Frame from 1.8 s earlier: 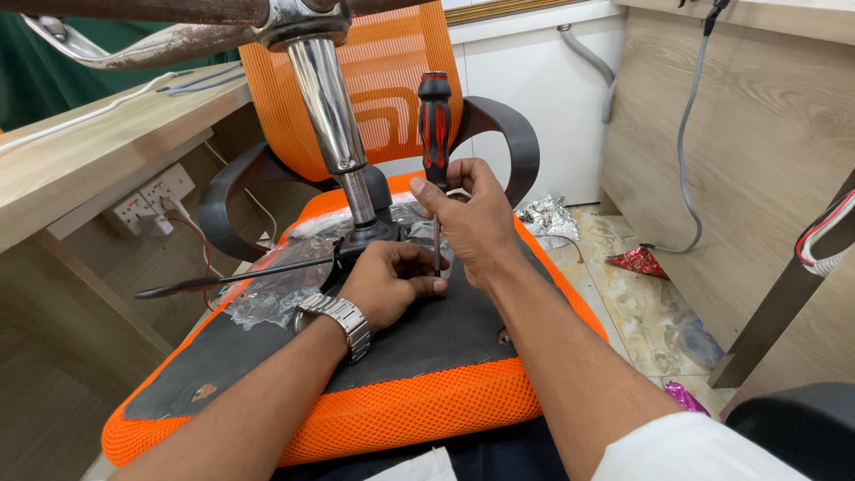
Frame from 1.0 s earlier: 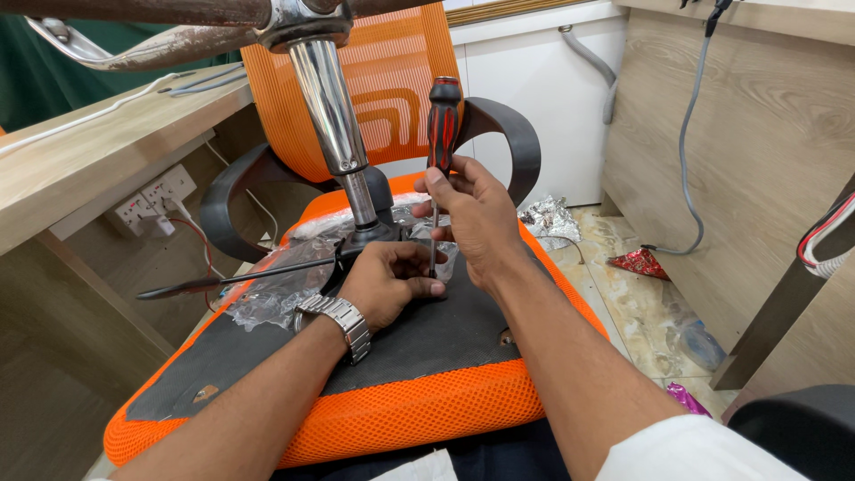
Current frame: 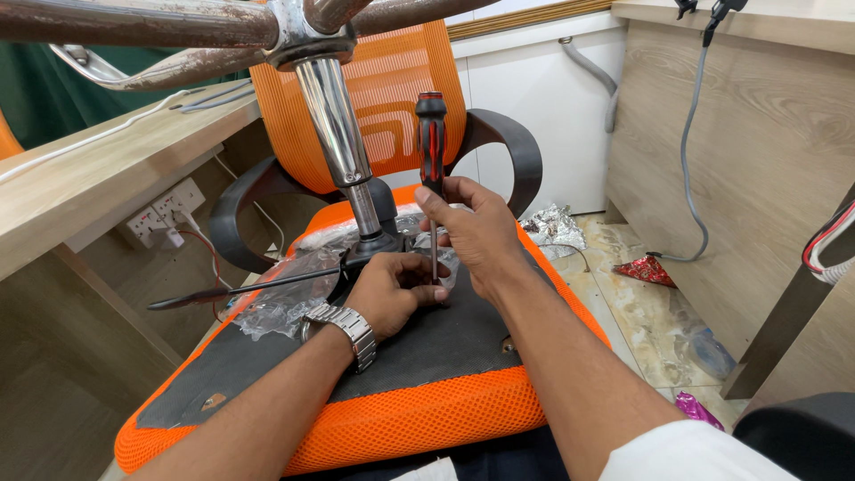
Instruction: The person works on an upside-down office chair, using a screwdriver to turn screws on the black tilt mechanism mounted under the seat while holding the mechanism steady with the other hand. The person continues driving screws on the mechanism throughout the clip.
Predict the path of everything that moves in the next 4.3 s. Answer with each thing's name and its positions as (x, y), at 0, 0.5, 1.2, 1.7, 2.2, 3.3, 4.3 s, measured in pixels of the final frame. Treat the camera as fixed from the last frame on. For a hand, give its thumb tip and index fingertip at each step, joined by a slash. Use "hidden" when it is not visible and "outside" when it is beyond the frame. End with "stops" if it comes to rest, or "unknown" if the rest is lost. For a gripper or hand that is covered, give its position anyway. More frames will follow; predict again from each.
red and black screwdriver: (432, 174) (437, 171) (456, 176) (436, 176) (433, 177) stops
left hand: (442, 297)/(446, 277) (444, 298)/(447, 273) (438, 294)/(451, 272) (445, 294)/(446, 279) (447, 297)/(444, 286) (443, 297)/(448, 274) (440, 265)/(447, 261)
right hand: (419, 194)/(420, 193) (419, 188)/(431, 193) (438, 179)/(426, 209) (417, 190)/(416, 202) (414, 190)/(433, 197) (423, 194)/(425, 197) (419, 192)/(420, 199)

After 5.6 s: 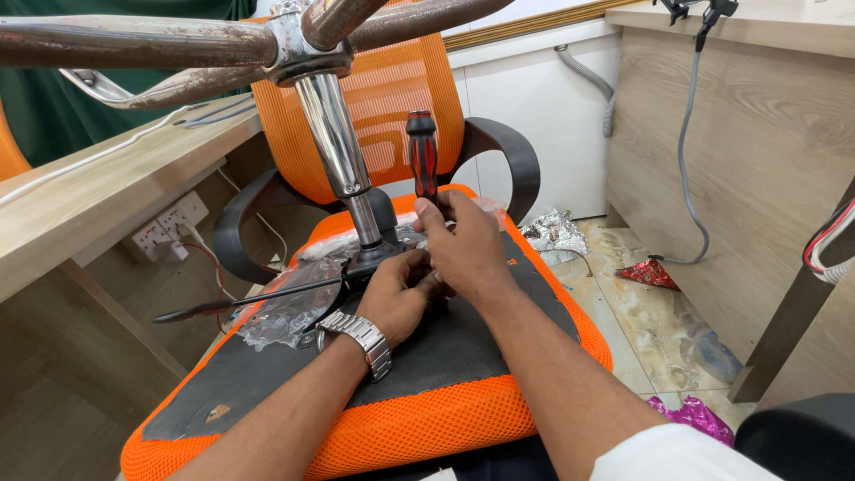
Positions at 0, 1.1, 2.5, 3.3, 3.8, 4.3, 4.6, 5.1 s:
left hand: (444, 272)/(451, 272) (442, 280)/(438, 271) (435, 276)/(443, 279) (439, 280)/(442, 275) (439, 281)/(445, 277) (441, 283)/(451, 275) (443, 283)/(436, 279) (446, 279)/(443, 279)
right hand: (417, 201)/(424, 211) (435, 198)/(438, 178) (426, 207)/(413, 223) (407, 206)/(425, 214) (416, 202)/(428, 213) (419, 206)/(426, 215) (427, 202)/(425, 215) (437, 199)/(421, 221)

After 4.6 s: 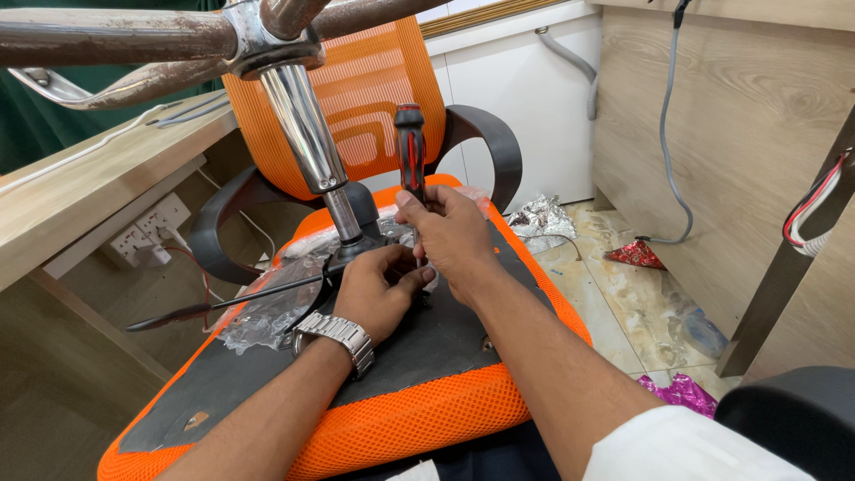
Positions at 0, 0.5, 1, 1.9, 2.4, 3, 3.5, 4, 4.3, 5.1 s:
left hand: (424, 275)/(417, 272) (427, 271)/(425, 271) (425, 274)/(428, 272) (429, 282)/(426, 266) (426, 295)/(426, 275) (427, 286)/(427, 274) (421, 279)/(426, 274) (420, 274)/(428, 274) (428, 278)/(430, 272) (420, 276)/(429, 264)
right hand: (402, 193)/(402, 206) (413, 189)/(398, 213) (444, 222)/(428, 229) (393, 206)/(407, 204) (391, 211)/(412, 208) (382, 207)/(406, 210) (391, 207)/(402, 210) (392, 200)/(399, 211) (402, 203)/(399, 212) (401, 202)/(396, 207)

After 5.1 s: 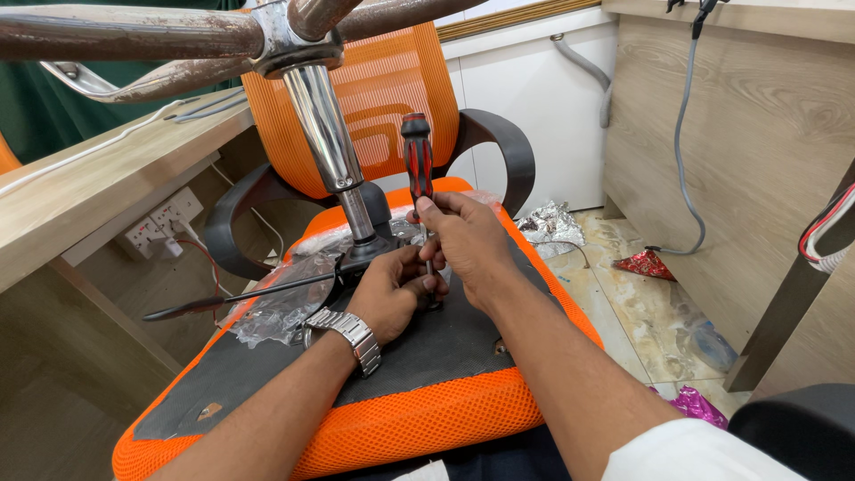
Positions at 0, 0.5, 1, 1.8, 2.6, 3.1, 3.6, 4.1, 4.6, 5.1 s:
left hand: (436, 278)/(444, 267) (439, 277)/(446, 273) (440, 282)/(444, 275) (445, 301)/(442, 278) (445, 301)/(436, 287) (446, 301)/(437, 287) (445, 301)/(438, 287) (445, 302)/(435, 292) (442, 295)/(440, 286) (440, 298)/(434, 290)
right hand: (421, 204)/(415, 209) (418, 202)/(416, 216) (418, 209)/(409, 215) (409, 220)/(412, 209) (412, 210)/(405, 220) (407, 217)/(407, 210) (417, 207)/(409, 203) (407, 214)/(410, 208) (397, 212)/(410, 220) (400, 211)/(401, 210)

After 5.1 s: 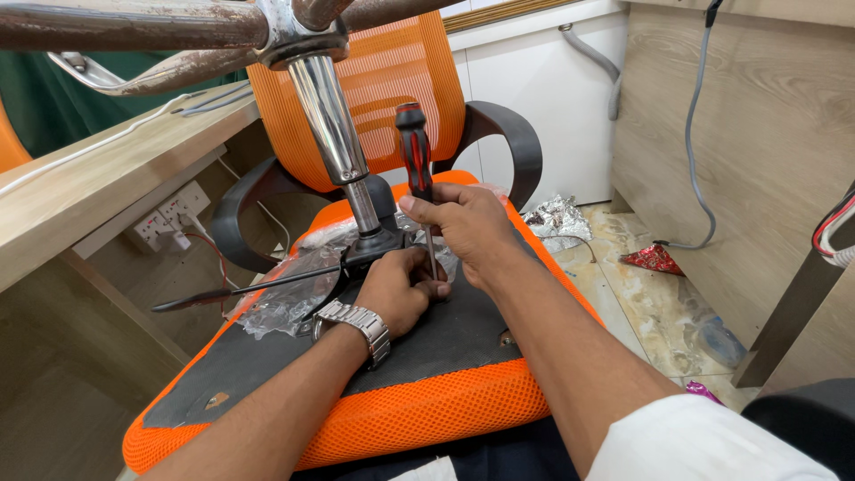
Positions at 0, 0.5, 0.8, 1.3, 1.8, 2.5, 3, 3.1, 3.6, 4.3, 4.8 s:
red and black screwdriver: (421, 186) (412, 188) (417, 188) (433, 183) (432, 187) (428, 183) (430, 186) (436, 186) (439, 182) (437, 179) (425, 178)
left hand: (444, 289)/(438, 282) (448, 290)/(432, 285) (453, 291)/(427, 288) (443, 286)/(432, 285) (451, 289)/(439, 278) (446, 287)/(440, 277) (446, 286)/(447, 269) (445, 286)/(439, 272) (449, 296)/(448, 268) (444, 295)/(449, 271) (452, 284)/(439, 277)
right hand: (405, 202)/(406, 201) (406, 206)/(402, 211) (400, 207)/(420, 188) (410, 198)/(429, 205) (419, 201)/(435, 194) (417, 201)/(426, 201) (419, 216)/(432, 197) (419, 216)/(431, 212) (437, 196)/(427, 202) (427, 190)/(423, 207) (416, 188)/(411, 202)

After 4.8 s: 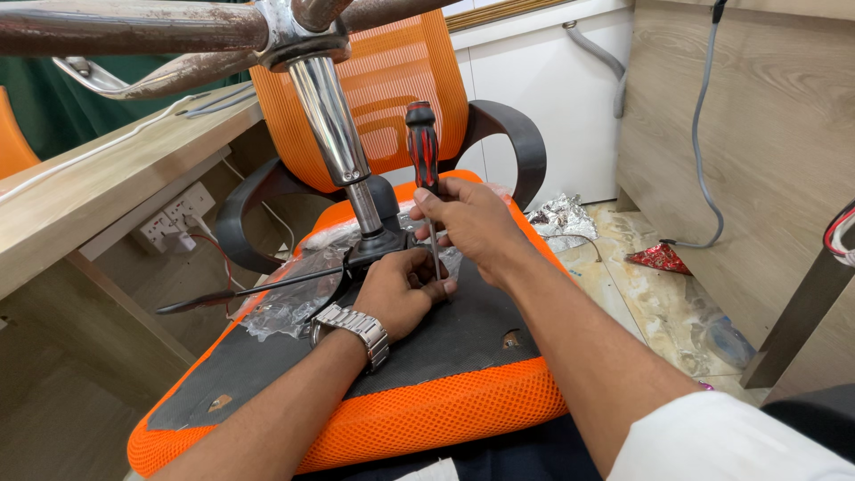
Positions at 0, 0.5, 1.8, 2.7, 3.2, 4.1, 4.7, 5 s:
red and black screwdriver: (426, 180) (432, 185) (438, 179) (424, 180) (450, 179) (437, 174) stops
left hand: (454, 287)/(442, 279) (451, 289)/(447, 279) (450, 289)/(441, 286) (449, 290)/(450, 276) (447, 296)/(445, 281) (443, 297)/(450, 261) (446, 297)/(443, 282) (443, 296)/(455, 264)
right hand: (416, 191)/(412, 205) (405, 203)/(417, 210) (431, 188)/(424, 199) (420, 191)/(417, 206) (435, 196)/(442, 216) (429, 182)/(419, 205) (424, 187)/(416, 208) (438, 183)/(420, 205)

